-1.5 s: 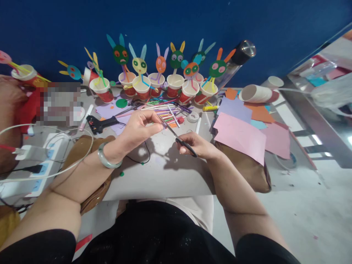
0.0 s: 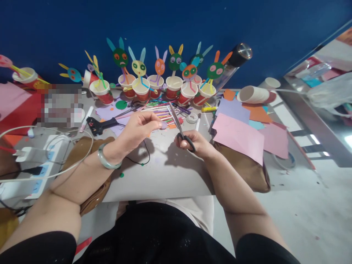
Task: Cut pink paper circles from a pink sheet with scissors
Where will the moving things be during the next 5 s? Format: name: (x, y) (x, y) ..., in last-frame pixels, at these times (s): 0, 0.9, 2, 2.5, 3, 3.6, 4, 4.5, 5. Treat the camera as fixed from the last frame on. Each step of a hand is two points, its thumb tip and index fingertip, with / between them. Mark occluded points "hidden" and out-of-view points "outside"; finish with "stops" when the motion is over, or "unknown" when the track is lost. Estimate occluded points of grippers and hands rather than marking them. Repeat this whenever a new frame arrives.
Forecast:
black-handled scissors: (180, 131) (184, 126) stops
small purple paper piece: (163, 125) (172, 136) (172, 136) (173, 138) (172, 139) (171, 135) (171, 133) (172, 137) (173, 137)
left hand: (162, 123)/(161, 127) (171, 135)/(169, 140) (171, 134)/(170, 138) (172, 135)/(171, 140) (171, 135)/(170, 141) (170, 132)/(167, 136) (169, 130)/(166, 135) (171, 133)/(169, 138) (174, 136)/(170, 139)
right hand: (180, 144)/(183, 147) (172, 138)/(175, 138) (174, 138)/(174, 138) (172, 141)/(176, 140) (171, 142)/(175, 140) (173, 137)/(175, 138) stops

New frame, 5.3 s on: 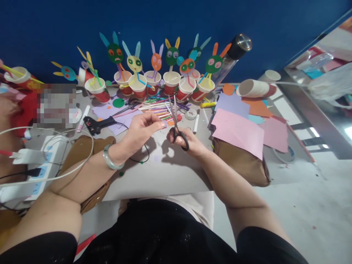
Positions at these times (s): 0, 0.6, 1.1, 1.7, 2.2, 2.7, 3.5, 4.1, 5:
black-handled scissors: (176, 127) (169, 131) (169, 131) (169, 131) (184, 121) (184, 123) (173, 130) stops
small purple paper piece: (164, 124) (163, 122) (163, 122) (164, 122) (165, 129) (169, 133) (166, 125) (164, 123) (165, 123)
left hand: (166, 123)/(161, 126) (163, 120)/(158, 124) (163, 120)/(159, 124) (164, 121)/(159, 124) (165, 126)/(164, 131) (167, 126)/(167, 137) (167, 124)/(162, 128) stops
right hand: (176, 139)/(172, 141) (168, 145)/(172, 147) (168, 146)/(171, 147) (169, 146)/(171, 147) (170, 134)/(173, 137) (169, 135)/(172, 136) (168, 144)/(172, 144) stops

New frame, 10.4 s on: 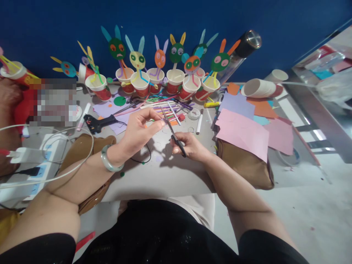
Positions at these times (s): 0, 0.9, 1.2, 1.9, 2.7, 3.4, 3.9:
black-handled scissors: (172, 132) (172, 132) (172, 132) (186, 124) (180, 124) (216, 155) (209, 160)
small purple paper piece: (165, 121) (164, 120) (163, 120) (169, 129) (170, 131) hidden hidden
left hand: (163, 122)/(159, 124) (163, 121)/(158, 123) (163, 121)/(158, 122) (170, 126)/(165, 132) (170, 129)/(169, 131) (153, 145)/(151, 145) (150, 166)/(146, 168)
right hand: (171, 151)/(178, 148) (170, 150)/(178, 147) (170, 150)/(178, 148) (171, 136)/(174, 135) (168, 137)/(175, 136) (216, 163)/(225, 163) (216, 167)/(217, 161)

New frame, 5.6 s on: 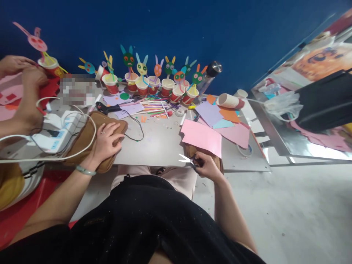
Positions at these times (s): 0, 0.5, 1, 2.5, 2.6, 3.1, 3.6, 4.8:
black-handled scissors: (190, 161) (194, 149) (192, 133) (163, 116) (164, 117) (168, 111) (189, 92) hidden
pink paper sheet: (202, 137) (198, 136) (195, 125) (172, 106) stops
brown arm cushion: (206, 157) (197, 165) (200, 144) stops
left hand: (119, 141)/(124, 137) (140, 138)/(143, 137) (147, 138)/(149, 138) (125, 122)/(124, 119) (143, 133)/(145, 132) (150, 137)/(151, 136) stops
right hand: (195, 165)/(197, 163) (196, 153)/(201, 153) (197, 135)/(197, 135) (165, 122)/(168, 121) (166, 122)/(169, 121) (168, 116)/(172, 115) (184, 98)/(191, 101) unknown

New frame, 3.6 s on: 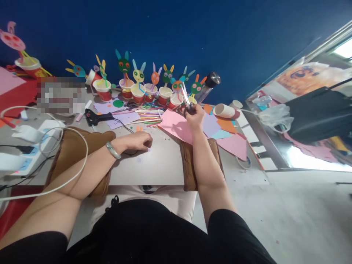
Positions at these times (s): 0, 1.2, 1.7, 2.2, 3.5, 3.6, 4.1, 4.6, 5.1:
black-handled scissors: (188, 103) hidden (165, 124) (179, 115) (173, 120) (167, 124) (158, 134) (160, 129) (159, 130)
small purple paper piece: (149, 150) hidden (149, 147) (153, 129) (155, 121) (158, 122) (159, 122) (154, 119) (155, 120)
left hand: (147, 149)/(148, 148) (146, 147)/(146, 147) (147, 147)/(147, 146) (155, 133)/(152, 130) (157, 121)/(153, 123) (158, 121)/(154, 124) (159, 122)/(156, 123) (154, 117)/(150, 118) (155, 120)/(150, 123)

